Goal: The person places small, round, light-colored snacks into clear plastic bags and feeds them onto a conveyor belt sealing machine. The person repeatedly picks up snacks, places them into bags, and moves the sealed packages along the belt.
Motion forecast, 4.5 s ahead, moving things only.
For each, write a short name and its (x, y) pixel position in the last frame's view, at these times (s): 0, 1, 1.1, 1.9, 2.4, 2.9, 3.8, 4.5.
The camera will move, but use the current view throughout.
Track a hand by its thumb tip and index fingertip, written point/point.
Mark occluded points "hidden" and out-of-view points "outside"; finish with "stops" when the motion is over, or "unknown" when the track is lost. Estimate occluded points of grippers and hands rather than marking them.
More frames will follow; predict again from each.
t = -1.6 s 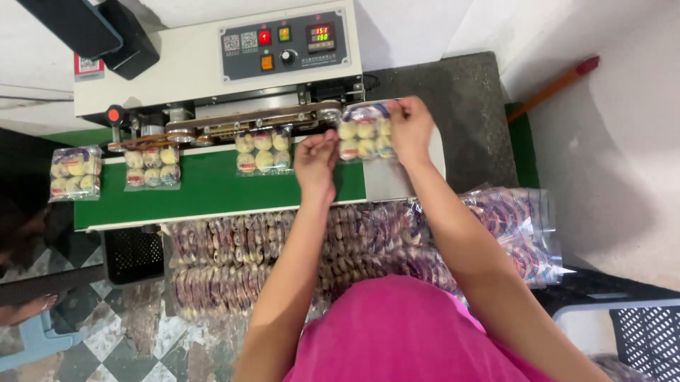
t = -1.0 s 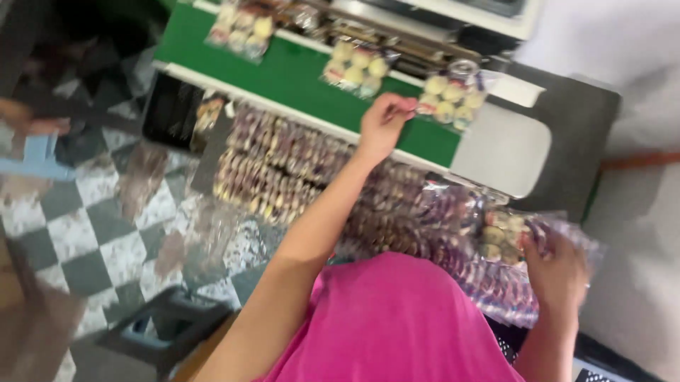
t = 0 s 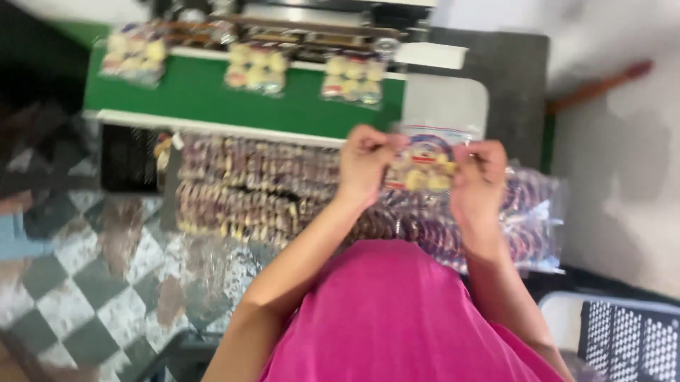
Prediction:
clear bag of round snacks: (427, 162) (453, 79) (448, 69) (250, 50) stops
clear bag of round snacks: hidden hidden hidden (499, 190) (509, 201) (452, 176) (421, 106) (401, 74)
left hand: (403, 143)/(393, 141) (409, 69)/(393, 71) (401, 68)/(385, 66) (356, 106)/(354, 109) (385, 127)/(383, 131) (450, 152)/(440, 153) (397, 98)/(398, 96) (358, 102)/(360, 106)
right hand: (463, 150)/(467, 152) (471, 72)/(468, 73) (470, 62)/(468, 64) (499, 174)/(510, 174) (508, 206)/(517, 205) (480, 160)/(485, 165) (448, 107)/(450, 104) (432, 48)/(435, 54)

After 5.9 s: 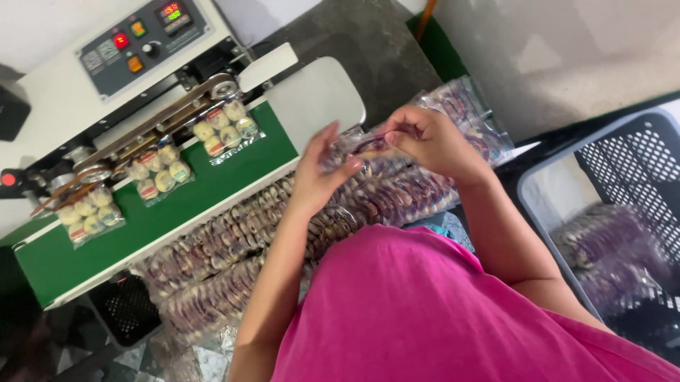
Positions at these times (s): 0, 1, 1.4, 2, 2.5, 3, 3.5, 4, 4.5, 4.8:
clear bag of round snacks: (367, 150) (257, 118) (262, 100) (230, 105) (173, 143) stops
clear bag of round snacks: hidden (415, 117) (415, 117) (415, 117) (422, 127) (406, 141) (364, 162) (332, 159) (292, 137) (269, 117)
left hand: (364, 160)/(336, 120) (248, 138)/(237, 123) (242, 99)/(234, 107) (227, 150)/(226, 150) (222, 156)/(215, 155) (278, 165)/(278, 154) (352, 149)/(341, 146) (308, 145)/(291, 160) (272, 132)/(262, 142) (252, 134)/(252, 120)
right hand: (387, 141)/(382, 134) (292, 115)/(285, 98) (293, 69)/(295, 72) (261, 64)/(273, 63) (432, 130)/(447, 109) (430, 138)/(439, 131) (362, 156)/(366, 142) (352, 120)/(358, 124) (319, 101)/(336, 94) (301, 101)/(293, 95)

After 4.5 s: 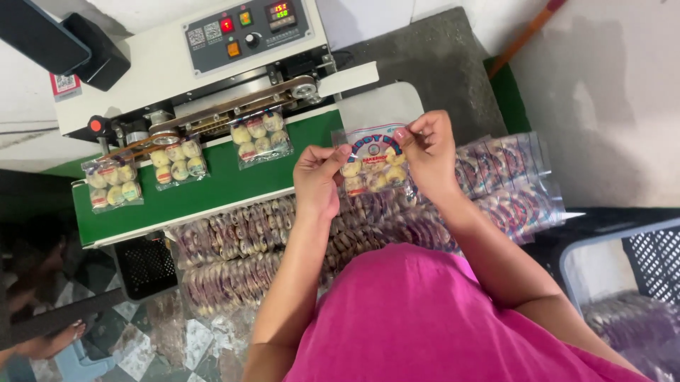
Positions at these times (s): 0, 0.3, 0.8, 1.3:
clear bag of round snacks: (373, 160) (358, 136) (356, 122) (326, 111)
left hand: (347, 146)/(335, 153) (329, 144)/(333, 132) (337, 120)/(329, 121) (291, 139)/(288, 142)
right hand: (400, 129)/(418, 127) (383, 125)/(377, 117) (391, 104)/(391, 108) (347, 77)/(354, 87)

